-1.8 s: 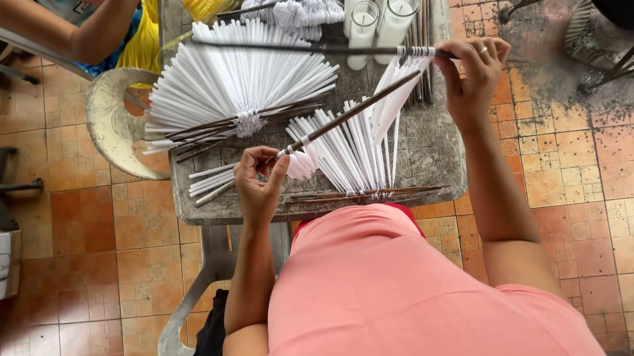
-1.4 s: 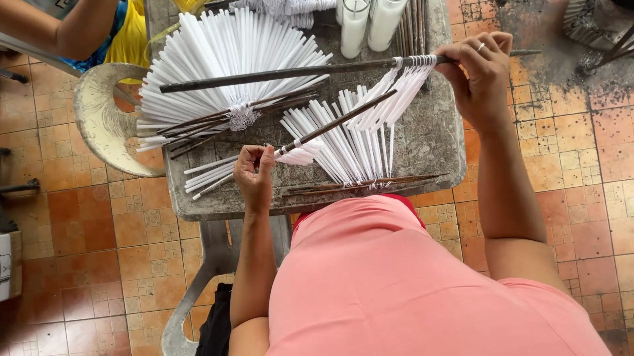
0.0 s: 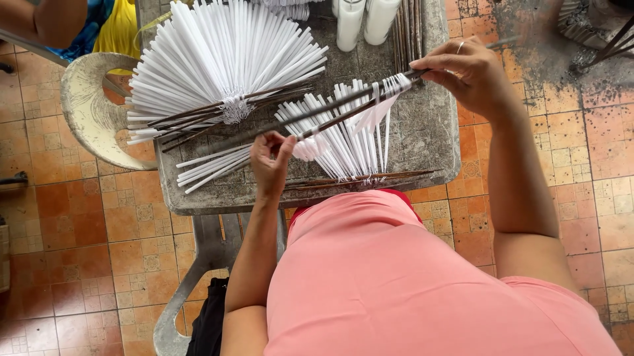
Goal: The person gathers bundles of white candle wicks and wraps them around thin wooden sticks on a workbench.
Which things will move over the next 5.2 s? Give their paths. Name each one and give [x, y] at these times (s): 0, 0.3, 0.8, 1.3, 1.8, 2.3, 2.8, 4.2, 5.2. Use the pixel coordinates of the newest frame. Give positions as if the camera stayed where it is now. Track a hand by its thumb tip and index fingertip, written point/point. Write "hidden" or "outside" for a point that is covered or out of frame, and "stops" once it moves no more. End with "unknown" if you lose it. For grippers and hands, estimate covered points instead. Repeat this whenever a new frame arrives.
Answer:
wooden stick with white candles: [312, 133] [346, 115] [365, 123] [374, 92] [371, 69] [341, 96] [231, 192] [194, 205] [238, 159]
dark wooden candle stick: [381, 86] [327, 111] [481, 104] [439, 2] hidden hidden hidden hidden hidden
dark wooden candle stick: [272, 143] [272, 143] [272, 143] [272, 143] [272, 143] [272, 143] [264, 139] [183, 119] [287, 68]
left hand: [291, 139]/[285, 145] [332, 142]/[328, 154] [343, 138]/[332, 160] [356, 112]/[355, 134] [360, 88]/[363, 107] [331, 116]/[329, 138] [219, 215]/[224, 236] [187, 225]/[172, 228] [222, 178]/[224, 177]
right hand: [424, 76]/[415, 64] [373, 110]/[368, 108] [488, 108]/[498, 109] [446, 56]/[452, 46] [419, 39]/[427, 24] [406, 61]/[412, 45] [280, 147]/[277, 134] [196, 125]/[190, 120] [326, 60]/[320, 52]

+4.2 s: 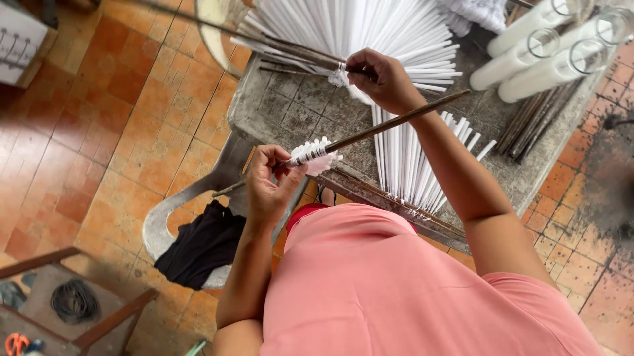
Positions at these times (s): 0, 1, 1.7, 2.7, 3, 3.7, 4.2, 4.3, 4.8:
wooden stick with white candles: [319, 152] [382, 138] [381, 137] [358, 123] [358, 122] [364, 124] [354, 122] [353, 123] [351, 127]
dark wooden candle stick: [332, 62] [490, 90] [480, 116] [468, 78] [468, 88] [455, 89] [460, 92] [459, 94] [454, 102]
left hand: [302, 166]/[287, 160] [356, 144]/[352, 143] [352, 136]/[348, 143] [337, 130]/[329, 125] [336, 129]/[328, 127] [342, 129]/[334, 126] [332, 128]/[324, 128] [331, 128]/[321, 129] [329, 131]/[320, 132]
right hand: [350, 78]/[348, 70] [552, 113]/[558, 103] [554, 131]/[537, 118] [528, 98]/[529, 86] [528, 105]/[529, 92] [511, 108]/[509, 94] [515, 108]/[516, 97] [512, 109]/[511, 96] [503, 114]/[498, 104]

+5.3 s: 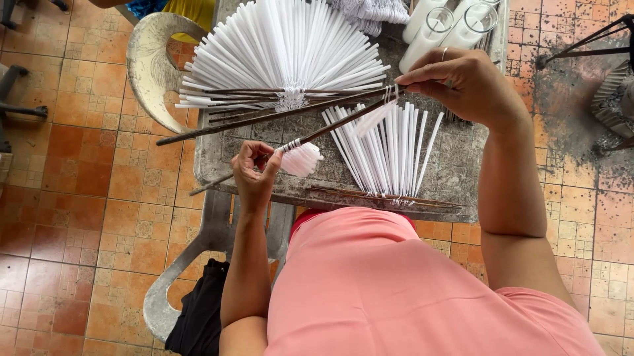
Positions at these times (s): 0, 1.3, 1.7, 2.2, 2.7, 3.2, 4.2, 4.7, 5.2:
wooden stick with white candles: [295, 143] [299, 59] [277, 6] [283, 94] [292, 94] [285, 92] stops
dark wooden candle stick: [371, 93] [402, 127] [413, 112] [405, 114] [402, 128] [517, 141] [486, 73] hidden hidden
left hand: [279, 153]/[272, 157] [288, 44]/[286, 30] outside [287, 90]/[274, 84] [295, 91]/[281, 82] [340, 138]/[336, 125] [376, 173]/[372, 166] [380, 174]/[376, 166] [360, 196]/[357, 191]
right hand: [410, 88]/[400, 81] [442, 180]/[438, 173] [435, 183]/[438, 175] [429, 178]/[433, 170] [435, 186]/[436, 181] [500, 176]/[497, 174] [478, 85]/[482, 79] [474, 99]/[495, 88] [426, 211]/[437, 200]

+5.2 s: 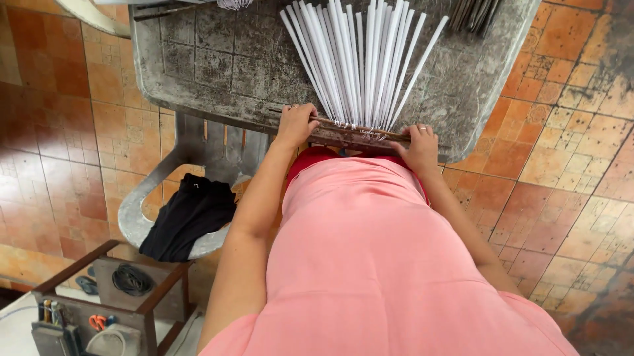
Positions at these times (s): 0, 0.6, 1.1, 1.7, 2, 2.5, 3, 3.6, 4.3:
wooden stick with white candles: [352, 128] [358, 117] [341, 64] [330, 75] [338, 51] [378, 48] [340, 129] [334, 112] [360, 107]
wooden stick with white candles: [371, 136] [371, 136] [371, 136] [363, 133] [362, 135] [357, 130] [359, 133] [355, 125] [375, 122]
left hand: [318, 124]/[314, 118] [327, 123]/[328, 119] [284, 88]/[283, 85] [297, 99]/[297, 88] [310, 77]/[302, 67] [362, 62]/[357, 53] [324, 134]/[322, 127] [319, 116]/[319, 108] [446, 142]/[448, 139]
right hand: [391, 147]/[406, 135] [375, 130]/[376, 126] [349, 79]/[343, 80] [385, 147]/[390, 135] [388, 140]/[379, 135] [387, 137]/[374, 123] [383, 140]/[371, 134] [389, 143]/[391, 131] [444, 256]/[451, 254]

